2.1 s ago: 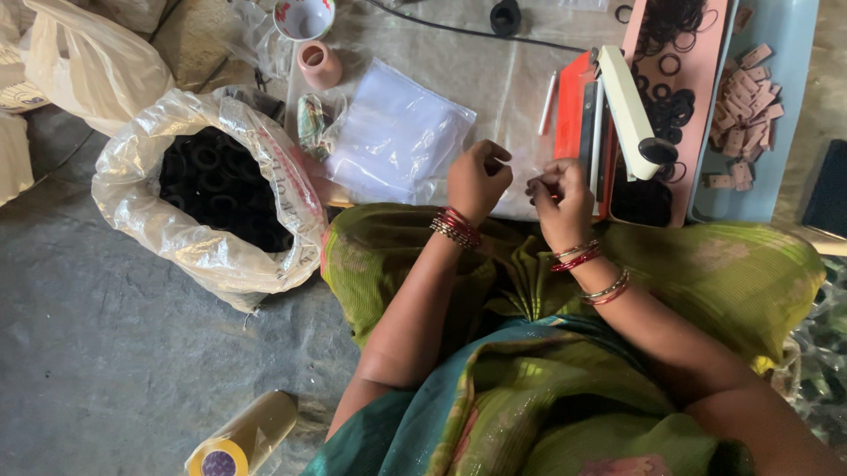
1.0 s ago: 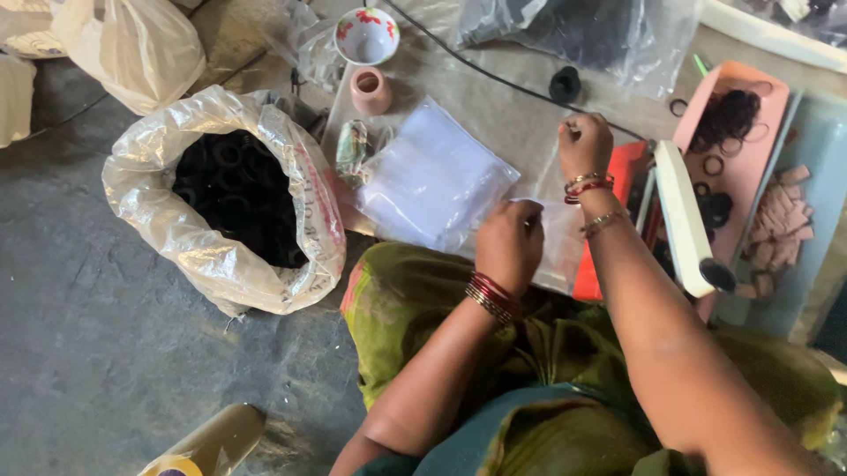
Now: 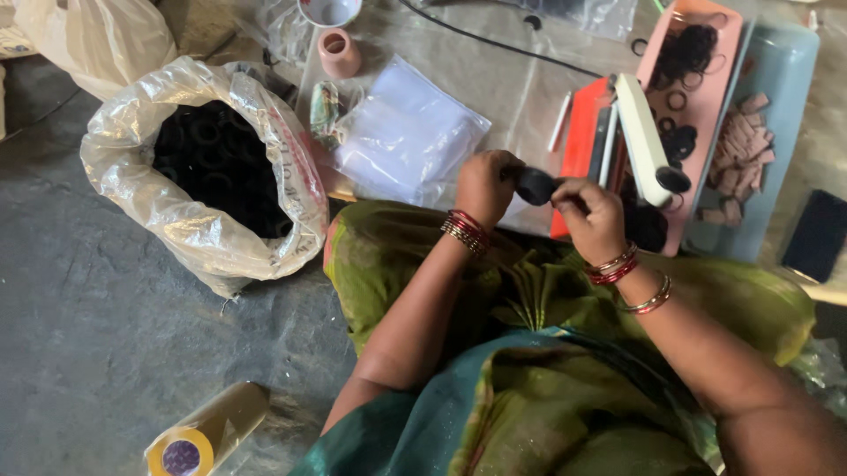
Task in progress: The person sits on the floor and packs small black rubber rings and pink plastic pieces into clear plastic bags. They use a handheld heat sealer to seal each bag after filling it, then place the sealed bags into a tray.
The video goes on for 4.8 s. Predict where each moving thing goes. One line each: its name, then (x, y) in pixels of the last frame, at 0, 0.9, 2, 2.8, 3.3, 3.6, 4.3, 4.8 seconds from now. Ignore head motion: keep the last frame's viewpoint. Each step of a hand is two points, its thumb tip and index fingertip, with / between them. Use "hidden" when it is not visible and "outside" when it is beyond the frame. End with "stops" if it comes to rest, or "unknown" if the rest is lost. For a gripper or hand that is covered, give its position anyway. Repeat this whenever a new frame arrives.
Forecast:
small clear plastic bag: (527, 209) (554, 223) (567, 198) (567, 200) (570, 197) (569, 199) (570, 196) (578, 182)
stack of thick black rubber rings: (535, 186) hidden (557, 194) (558, 197) (561, 193) (560, 195) (562, 189) (571, 176)
bunch of thin black rubber rings: hidden hidden hidden hidden hidden (672, 191) (698, 150) (657, 116)
left hand: (515, 172)/(517, 166) (558, 216)/(559, 210) (555, 191)/(566, 186) (556, 187)/(569, 171) (556, 183)/(571, 168) (555, 183)/(569, 171) (556, 179)/(567, 171) (562, 176)/(576, 163)
right hand: (558, 195)/(557, 188) (567, 224)/(589, 212) (630, 222)/(636, 210) (638, 223)/(641, 217) (650, 221)/(653, 215) (667, 187)/(672, 188) (708, 151)/(711, 143) (649, 109)/(656, 108)

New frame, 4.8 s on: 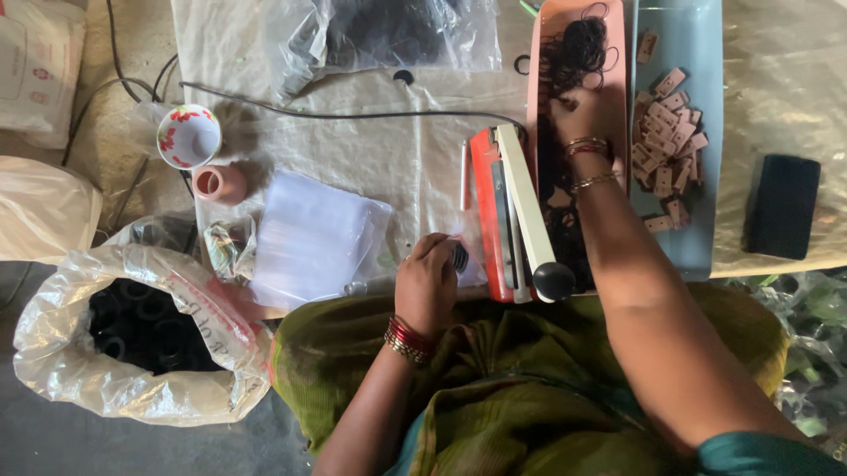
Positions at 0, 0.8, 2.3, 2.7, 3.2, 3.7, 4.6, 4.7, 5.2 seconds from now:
small clear plastic bag: (464, 260) (455, 276) (482, 308) (480, 304) (429, 271) (436, 270) (424, 244) (425, 243) (425, 238)
stack of thick black rubber rings: (457, 255) (449, 272) hidden hidden (426, 271) (426, 273) (426, 247) stops
bunch of thin black rubber rings: (565, 104) (623, 107) (496, 315) hidden hidden hidden (420, 233) stops
left hand: (446, 259)/(456, 242) (441, 270)/(454, 251) (466, 307)/(479, 283) (467, 305)/(479, 277) (421, 280)/(429, 252) (420, 276)/(426, 247) (413, 244)/(413, 217) stops
right hand: (553, 101)/(561, 96) (638, 84)/(636, 90) (509, 288)/(495, 289) (506, 296)/(491, 288) (704, 212)/(703, 209) (671, 160)/(669, 159) (626, 200)/(631, 187) (629, 199)/(635, 184) (626, 218)/(612, 206)

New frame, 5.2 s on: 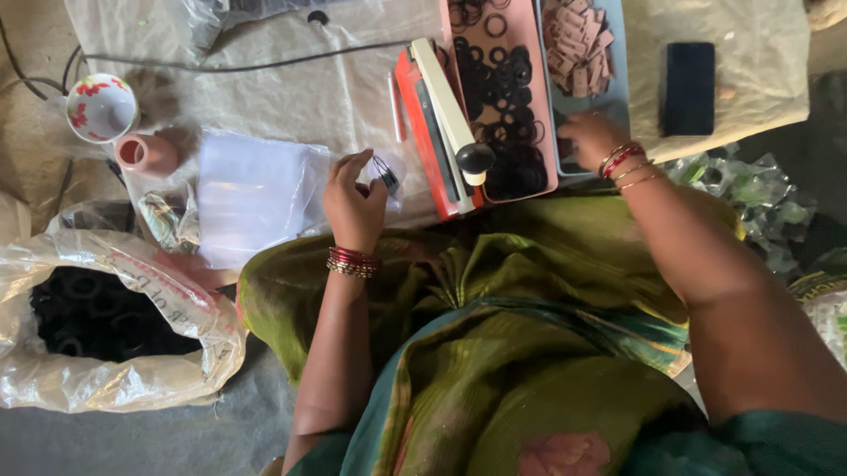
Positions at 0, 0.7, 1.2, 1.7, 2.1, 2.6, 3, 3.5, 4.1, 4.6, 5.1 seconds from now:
small clear plastic bag: (385, 176) (372, 190) (422, 214) (431, 220) (433, 215) (446, 215) (460, 212) (449, 221) (460, 212) (436, 212) (440, 202)
stack of thick black rubber rings: (389, 180) (378, 195) hidden hidden hidden hidden hidden (409, 231) (421, 223) (404, 224) (405, 210)
small pink plastic pieces: hidden hidden (465, 203) hidden hidden hidden (455, 214) (439, 224) (448, 215) (433, 218) (438, 210)
left hand: (374, 181)/(370, 153) (366, 191)/(364, 167) (409, 213)/(412, 190) (428, 220)/(430, 196) (430, 221)/(432, 193) (453, 226)/(450, 196) (413, 196)/(414, 176) (427, 232)/(441, 204) (433, 229)/(448, 199) (422, 223)/(432, 192) (422, 218)/(426, 188)
right hand: (577, 147)/(563, 137) (552, 106)/(569, 88) (463, 213)/(473, 201) (439, 225)/(441, 213) (443, 228)/(438, 220) (460, 206)/(458, 204) (473, 216)/(465, 199) (461, 253)/(448, 215) (472, 219)/(462, 211) (480, 220)/(459, 195) (507, 180)/(501, 167)

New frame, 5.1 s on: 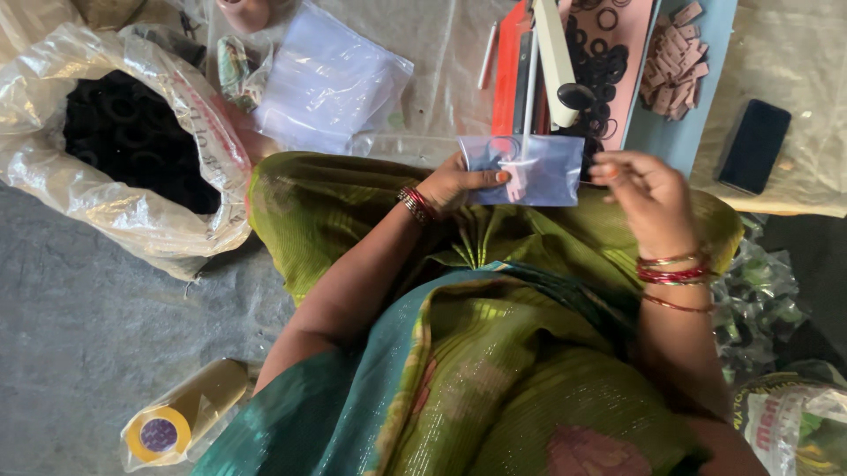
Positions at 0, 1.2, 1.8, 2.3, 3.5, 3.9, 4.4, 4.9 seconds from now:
small clear plastic bag: (521, 171) (505, 131) (511, 125) (506, 122) (498, 121) (495, 119) (504, 128) (528, 165)
stack of thick black rubber rings: (484, 165) (479, 132) (486, 126) (483, 123) (487, 127) (487, 128) (497, 133) (510, 164)
small pink plastic pieces: (516, 177) (508, 139) (511, 133) (508, 129) hidden hidden hidden (537, 175)
red and white heat sealer: (532, 73) (532, 73) (532, 73) (528, 83) (518, 86) (525, 88) (539, 101) (543, 87)
left hand: (501, 177)/(510, 154) (492, 135)/(480, 129) (498, 132)/(477, 127) (500, 128)/(477, 122) (490, 122)/(473, 122) (492, 123)/(476, 121) (501, 135)/(482, 124) (509, 172)/(507, 154)
right hand: (606, 169)/(600, 157) (546, 141)/(544, 129) (567, 129)/(574, 114) (573, 54)/(582, 39) (538, 113)/(549, 95) (545, 117)/(557, 100) (561, 118)/(588, 92) (637, 71)/(617, 70)

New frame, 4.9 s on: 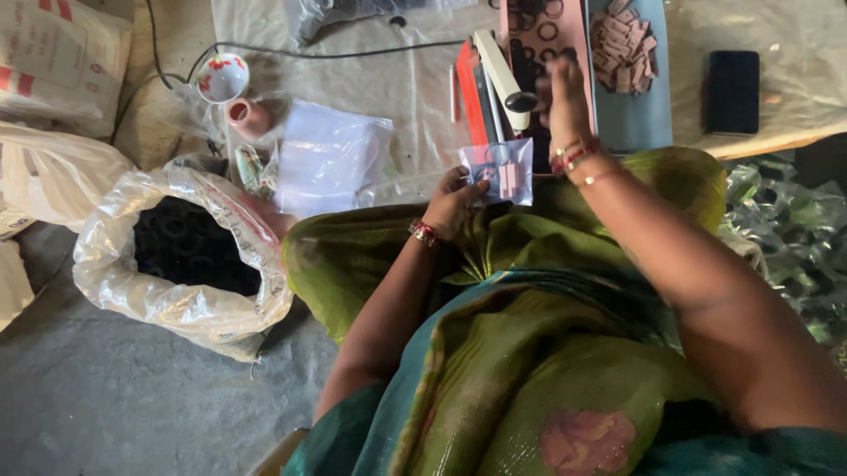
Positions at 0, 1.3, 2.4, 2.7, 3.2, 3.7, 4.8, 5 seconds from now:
small clear plastic bag: (498, 173) outside hidden hidden hidden hidden hidden hidden
small pink plastic pieces: (508, 180) outside hidden hidden hidden hidden hidden hidden
small clear plastic bag: hidden hidden hidden hidden (378, 159) (434, 159) (420, 151) (447, 161)
left hand: (482, 183)/(479, 170) (468, 199)/(472, 190) (322, 178)/(313, 176) (304, 178)/(297, 176) (302, 173)/(299, 171) (407, 165)/(389, 149) (426, 173)/(418, 177) (451, 184)/(439, 184)
right hand: (557, 70)/(545, 74) outside (451, 226)/(449, 220) (402, 193)/(392, 184) (376, 180)/(364, 161) (446, 171)/(443, 170) (451, 170)/(456, 153) (463, 166)/(467, 164)

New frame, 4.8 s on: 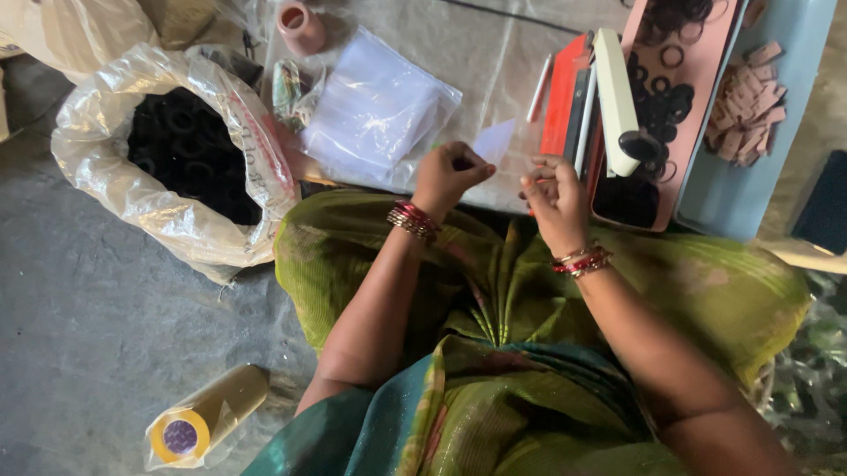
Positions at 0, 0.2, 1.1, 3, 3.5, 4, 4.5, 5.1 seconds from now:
small clear plastic bag: (494, 143) (520, 163) (517, 151) (519, 142) (522, 141) (520, 144) (517, 160) (496, 168)
handful of thick black rubber rings: hidden hidden hidden hidden hidden hidden (224, 159) (487, 53)
left hand: (491, 171)/(480, 171) (517, 194)/(502, 188) (530, 199)/(534, 190) (256, 200)/(240, 199) unknown
right hand: (523, 178)/(535, 159) (535, 174)/(539, 173) (537, 186)/(543, 148) (528, 158)/(532, 148) (535, 152)/(539, 147) (530, 155)/(533, 148) (523, 174)/(525, 160) (507, 182)/(509, 162)

